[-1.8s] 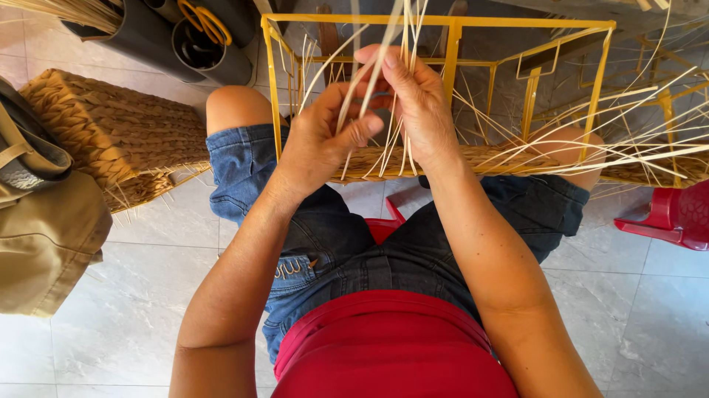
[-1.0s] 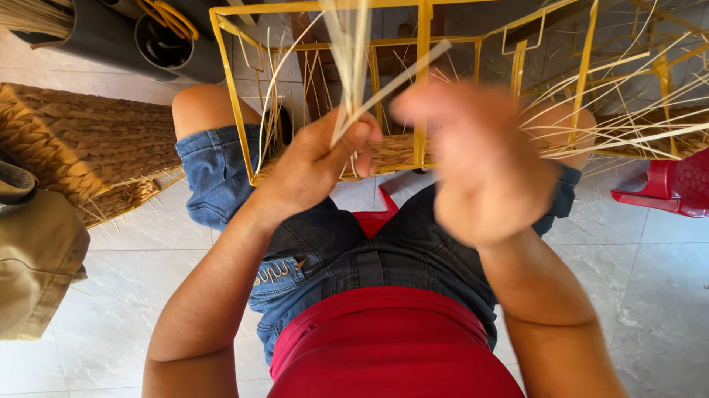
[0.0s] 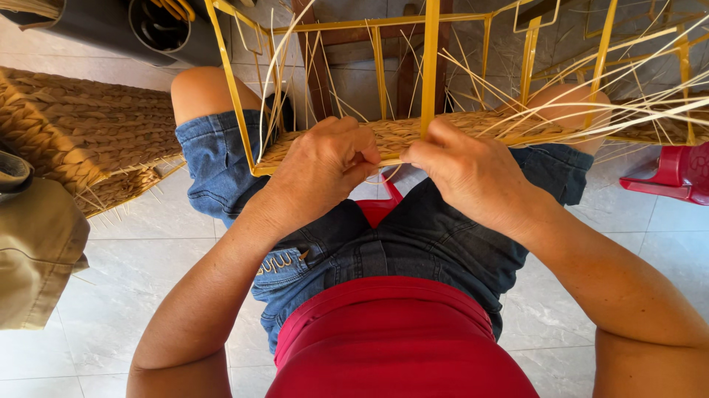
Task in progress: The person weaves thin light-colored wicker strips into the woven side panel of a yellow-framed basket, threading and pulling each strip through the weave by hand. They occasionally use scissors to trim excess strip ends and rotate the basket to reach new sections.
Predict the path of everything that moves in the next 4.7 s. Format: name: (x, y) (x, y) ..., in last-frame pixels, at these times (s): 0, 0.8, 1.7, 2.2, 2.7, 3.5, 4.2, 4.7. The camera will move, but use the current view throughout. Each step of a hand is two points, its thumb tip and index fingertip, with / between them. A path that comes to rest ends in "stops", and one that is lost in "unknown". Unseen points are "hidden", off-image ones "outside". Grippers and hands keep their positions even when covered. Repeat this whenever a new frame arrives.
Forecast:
yellow-framed woven basket: (421, 88) (421, 86) (419, 83) (426, 85) (426, 84) (408, 99) (389, 73) (400, 72)
left hand: (373, 170)/(367, 163) (375, 156)/(375, 143) (374, 107)/(371, 111) (347, 24)/(376, 42) (299, 186)/(253, 127) (430, 200)/(440, 158) (450, 25)/(462, 25) (497, 65)/(495, 45)
right hand: (424, 164)/(412, 161) (416, 158)/(450, 156) (432, 184)/(434, 168) (431, 198)/(427, 178) (576, 157)/(590, 145) (521, 167)/(573, 139) (539, 26)/(507, 34) outside/(527, 0)

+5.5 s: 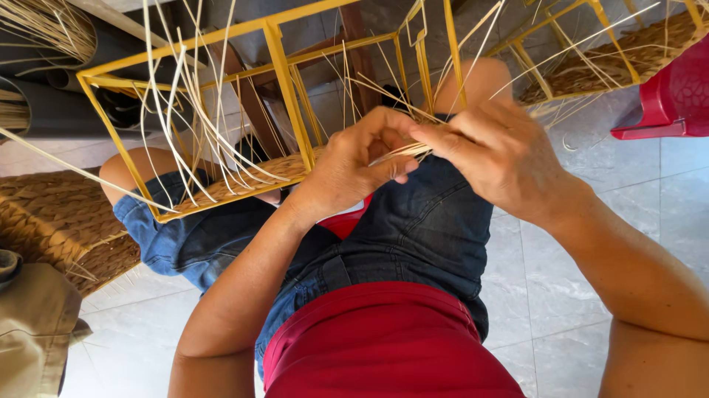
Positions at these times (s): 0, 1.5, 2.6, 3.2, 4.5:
yellow-framed woven basket: (290, 111) (300, 113) (295, 109) (303, 114) (273, 102)
left hand: (408, 159)/(409, 140) (410, 152)/(406, 143) (397, 85)/(389, 100) (411, 27)/(410, 34) (294, 118)/(283, 110)
right hand: (441, 139)/(416, 120) (453, 145)/(457, 143) (485, 128)/(451, 150) (462, 143)/(463, 139) (420, 177)/(411, 165)

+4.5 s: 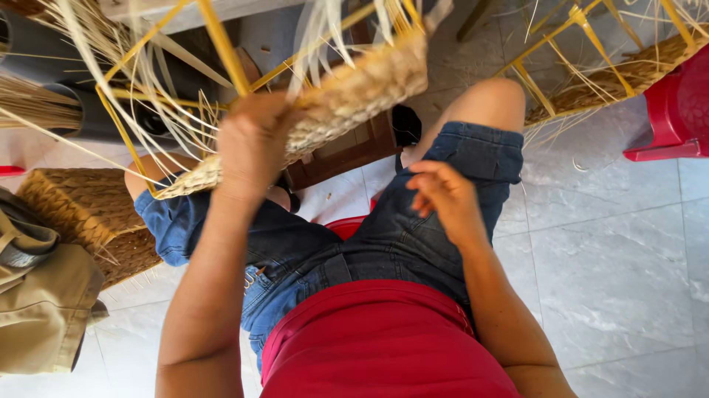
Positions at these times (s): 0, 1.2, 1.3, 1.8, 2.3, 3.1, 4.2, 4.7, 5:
yellow-framed woven basket: (282, 94) (314, 70) (316, 82) (308, 94) (306, 85) (308, 111) (278, 122) (272, 123) (270, 125)
metal scissors: hidden outside outside outside (503, 14) outside (405, 185) (395, 182) (410, 186)
left hand: (303, 115)/(293, 107) (177, 121)/(208, 122) (174, 136)/(207, 140) (188, 145)/(211, 143) (175, 137)/(206, 130) (152, 171)/(131, 168) (281, 160)/(271, 169) (290, 164)/(283, 174) (251, 163)/(255, 171)
right hand: (421, 179)/(412, 168) (384, 136)/(381, 125) (393, 148)/(384, 130) outside unknown

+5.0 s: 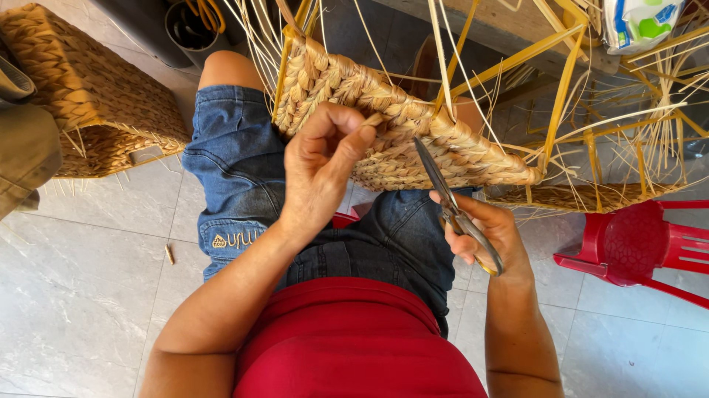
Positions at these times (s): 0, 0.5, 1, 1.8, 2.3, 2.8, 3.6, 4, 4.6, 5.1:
yellow-framed woven basket: (408, 105) (402, 100) (423, 65) (429, 61) (420, 56) (423, 41) outside outside (373, 59) (363, 58)
metal scissors: (454, 208) (459, 188) (484, 163) (528, 168) hidden hidden hidden hidden hidden hidden
left hand: (371, 129)/(365, 136) (298, 64)/(310, 78) outside/(342, 26) outside/(332, 12) (307, 9)/(309, 20) (313, 7)/(315, 17) outside (295, 66)/(299, 48) (348, 184)/(354, 186) (451, 142)/(446, 112)
right hand: (460, 249)/(440, 195) (445, 226)/(456, 175) (474, 194)/(481, 148) (540, 143)/(544, 129) unknown

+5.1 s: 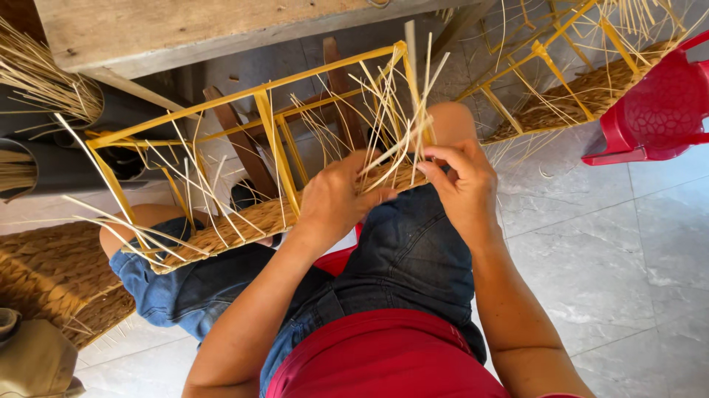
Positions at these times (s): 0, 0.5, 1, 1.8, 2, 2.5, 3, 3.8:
left hand: (386, 190)/(370, 163) (348, 148)/(348, 141) (410, 199)/(413, 185) (401, 184)/(388, 157) (408, 182)/(399, 171) (419, 182)/(412, 176) (401, 161)/(397, 160) (395, 169)/(386, 173)
right hand: (424, 163)/(430, 151) (414, 127)/(424, 137) (416, 121)/(423, 128) (400, 128)/(406, 132) (409, 140)/(409, 142) (432, 161)/(426, 166) (394, 120)/(398, 119) (381, 115)/(390, 120)

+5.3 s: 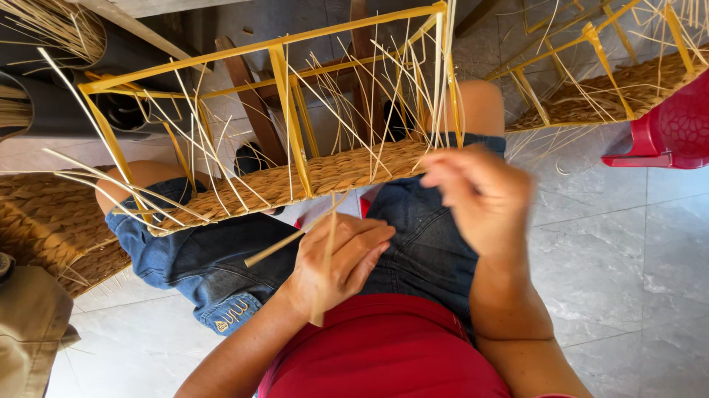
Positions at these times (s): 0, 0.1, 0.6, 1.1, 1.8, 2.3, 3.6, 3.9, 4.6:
left hand: (384, 238)/(388, 223) (376, 222)/(380, 204) (372, 163)/(351, 115) (365, 163)/(337, 122) (386, 170)/(376, 149) (390, 176)/(380, 175) (363, 140)/(341, 101) (366, 175)/(341, 121) (377, 193)/(373, 180)
right hand: (442, 158)/(437, 149) (400, 172)/(401, 159) (382, 103)/(390, 115) (379, 96)/(386, 109) (408, 100)/(402, 94) (413, 143)/(412, 143) (371, 121)/(364, 110) (368, 103)/(362, 99) (410, 171)/(394, 170)

